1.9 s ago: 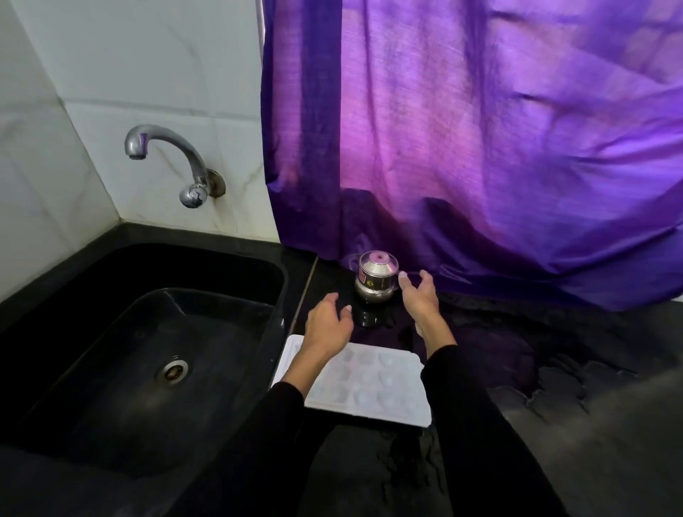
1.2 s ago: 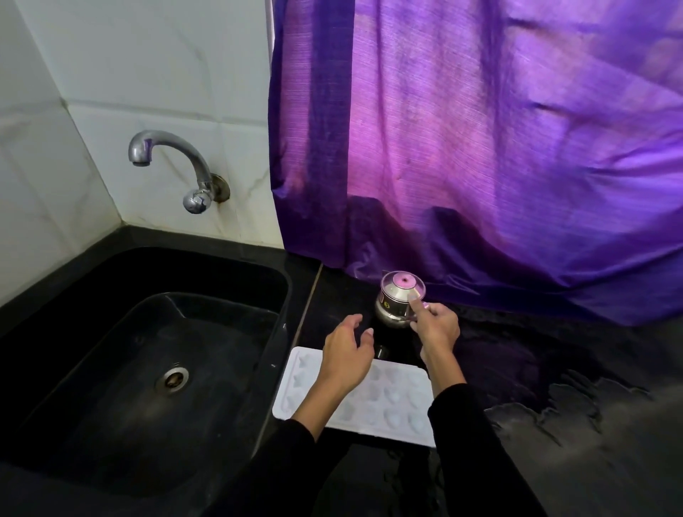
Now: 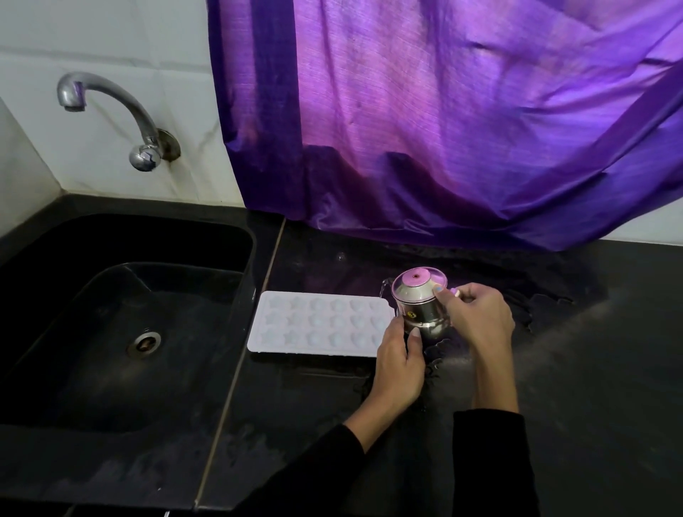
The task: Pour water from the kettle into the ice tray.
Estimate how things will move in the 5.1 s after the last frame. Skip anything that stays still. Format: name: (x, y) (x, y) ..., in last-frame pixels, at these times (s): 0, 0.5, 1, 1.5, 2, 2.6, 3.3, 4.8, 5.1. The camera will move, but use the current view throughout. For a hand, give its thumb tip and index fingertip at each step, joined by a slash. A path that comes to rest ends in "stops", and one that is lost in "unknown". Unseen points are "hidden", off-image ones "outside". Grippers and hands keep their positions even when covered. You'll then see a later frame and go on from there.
small steel kettle with lid: (423, 303) (421, 305) (414, 293) (397, 296) (395, 299) (386, 286) (373, 293) (350, 290) (351, 291)
left hand: (416, 329)/(417, 310) (414, 327)/(421, 315) (405, 319)/(396, 293) (392, 320)/(394, 302) (388, 320)/(393, 304) (372, 309)/(373, 290) (365, 317)/(376, 302) (341, 315)/(351, 299) (342, 315)/(351, 299)
right hand: (439, 282)/(447, 302) (435, 282)/(443, 298) (429, 279)/(436, 299) (416, 281)/(421, 296) (413, 281)/(419, 295) (409, 275)/(412, 287) (392, 274)/(398, 285) (366, 269)/(374, 279) (368, 270)/(375, 279)

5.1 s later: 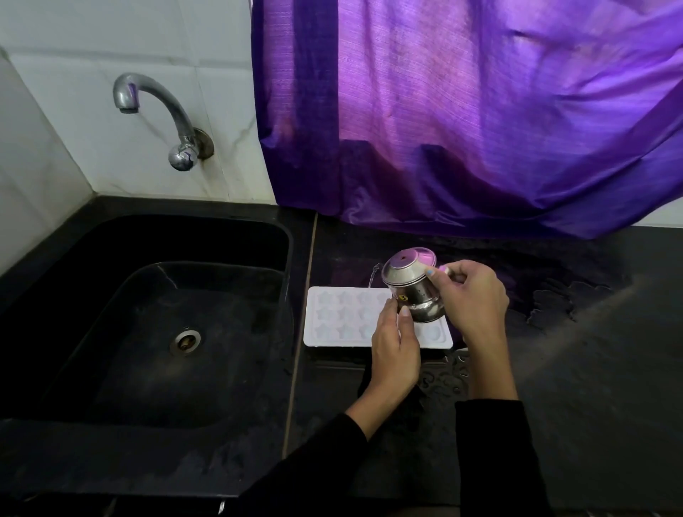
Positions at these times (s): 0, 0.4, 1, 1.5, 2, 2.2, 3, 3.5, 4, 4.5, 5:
small steel kettle with lid: (414, 285) (416, 283) (402, 280) (395, 280) (392, 280) (391, 280) (369, 271) (365, 273) (375, 272) (444, 283) (485, 308)
left hand: (403, 308)/(409, 292) (402, 308)/(406, 289) (390, 304)/(394, 286) (386, 305)/(391, 290) (382, 304)/(390, 291) (382, 302)/(390, 289) (371, 296)/(365, 279) (369, 298)/(363, 280) (373, 299)/(356, 279) (441, 318)/(419, 290) (483, 338)/(474, 312)
right hand: (430, 263)/(435, 272) (432, 264)/(438, 273) (416, 259)/(423, 267) (408, 259)/(415, 266) (402, 259)/(411, 267) (403, 258)/(409, 266) (381, 252)/(388, 260) (376, 252)/(383, 259) (389, 257)/(395, 266) (469, 269)/(472, 278) (510, 288)/(515, 294)

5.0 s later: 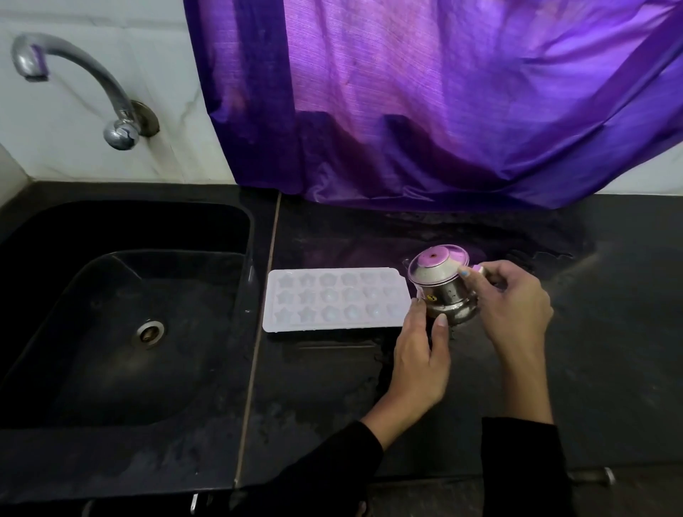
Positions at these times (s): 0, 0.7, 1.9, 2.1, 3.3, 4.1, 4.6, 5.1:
small steel kettle with lid: (443, 284) (445, 287) (423, 280) (422, 280) (405, 271) (401, 278) (397, 269) (378, 275)
left hand: (441, 315)/(434, 288) (443, 317)/(440, 294) (425, 310)/(421, 287) (425, 309)/(424, 287) (407, 304)/(394, 279) (403, 307)/(396, 286) (395, 301)/(377, 277) (383, 304)/(376, 281)
right hand: (466, 262)/(473, 268) (467, 264)/(471, 269) (444, 257)/(449, 263) (440, 254)/(447, 263) (421, 250)/(426, 254) (415, 256)/(422, 260) (417, 249)/(424, 254) (391, 254)/(399, 260)

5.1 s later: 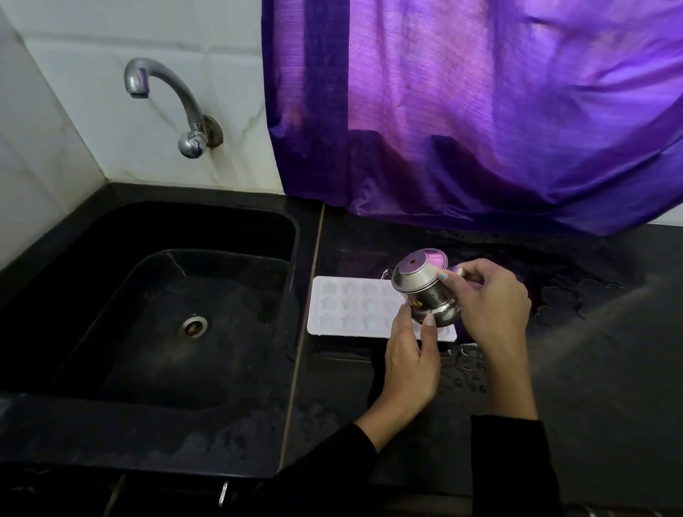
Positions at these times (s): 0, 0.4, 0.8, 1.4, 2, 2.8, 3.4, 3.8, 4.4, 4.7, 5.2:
small steel kettle with lid: (426, 287) (422, 288) (424, 289) (421, 282) (400, 284) (398, 285) (379, 280) (375, 281) (379, 282) (404, 282) (486, 315)
left hand: (430, 316)/(422, 294) (426, 317)/(424, 299) (427, 319)/(423, 303) (418, 311)/(411, 289) (399, 307)/(403, 296) (396, 307)/(395, 293) (379, 304)/(376, 287) (377, 306)/(376, 291) (381, 308)/(375, 290) (400, 311)/(387, 286) (477, 344)/(482, 326)
right hand: (441, 267)/(449, 274) (434, 269)/(444, 277) (435, 269)/(444, 275) (441, 264)/(448, 269) (410, 265)/(418, 269) (410, 263)/(418, 268) (386, 256)/(397, 262) (381, 260)/(393, 263) (388, 263)/(398, 267) (421, 267)/(429, 274) (505, 298)/(515, 306)

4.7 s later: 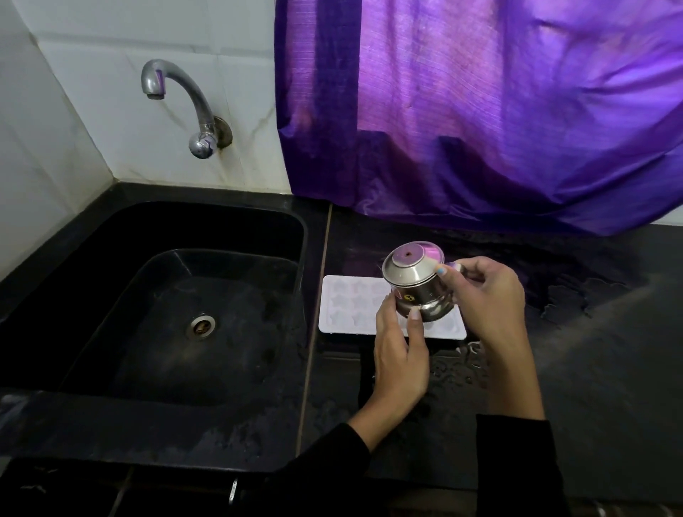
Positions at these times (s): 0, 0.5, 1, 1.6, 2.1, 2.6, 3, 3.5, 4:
small steel kettle with lid: (418, 280) (499, 313) (510, 327) (511, 318) (488, 314) (487, 315) (485, 308) (470, 309) (467, 309)
left hand: (415, 309)/(400, 284) (491, 341)/(494, 324) (504, 352)/(503, 336) (500, 345)/(498, 327) (483, 339)/(490, 328) (484, 341)/(490, 329) (475, 335)/(485, 319) (464, 336)/(467, 322) (463, 334)/(466, 322)
right hand: (436, 265)/(444, 273) (519, 296)/(529, 304) (527, 308)/(538, 313) (539, 300)/(545, 308) (507, 297)/(515, 302) (507, 295)/(515, 299) (508, 290)/(515, 298) (485, 291)/(496, 299) (483, 289)/(494, 295)

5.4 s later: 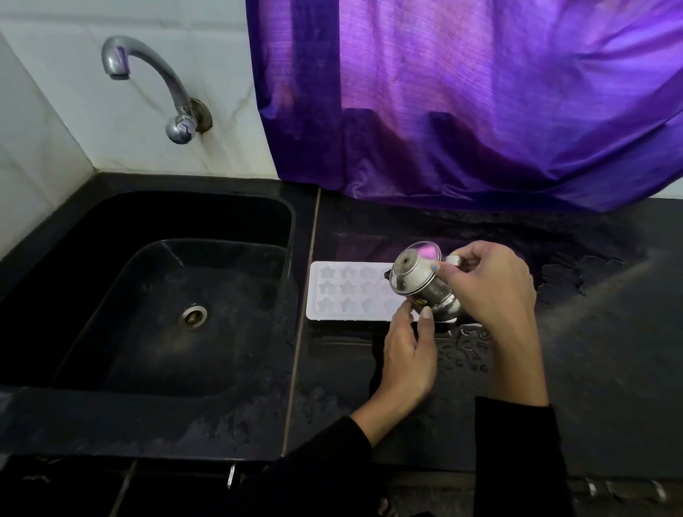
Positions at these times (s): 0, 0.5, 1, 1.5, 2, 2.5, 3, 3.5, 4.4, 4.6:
small steel kettle with lid: (425, 280) (430, 272) (403, 273) (401, 276) (401, 271) (376, 273) (374, 273) (376, 245) (374, 200) (372, 200)
left hand: (427, 308)/(424, 293) (425, 304)/(419, 285) (403, 304)/(406, 289) (401, 306)/(404, 292) (392, 301)/(391, 285) (376, 303)/(380, 288) (375, 303)/(377, 289) (348, 248)/(339, 236) (359, 187)/(357, 193) (361, 186)/(355, 191)
right hand: (433, 258)/(446, 262) (441, 252)/(453, 261) (411, 253)/(423, 255) (407, 253)/(420, 254) (410, 248)/(421, 254) (381, 251)/(394, 256) (376, 254)/(389, 256) (403, 235)/(404, 241) (393, 198)/(394, 197) (392, 194)/(390, 196)

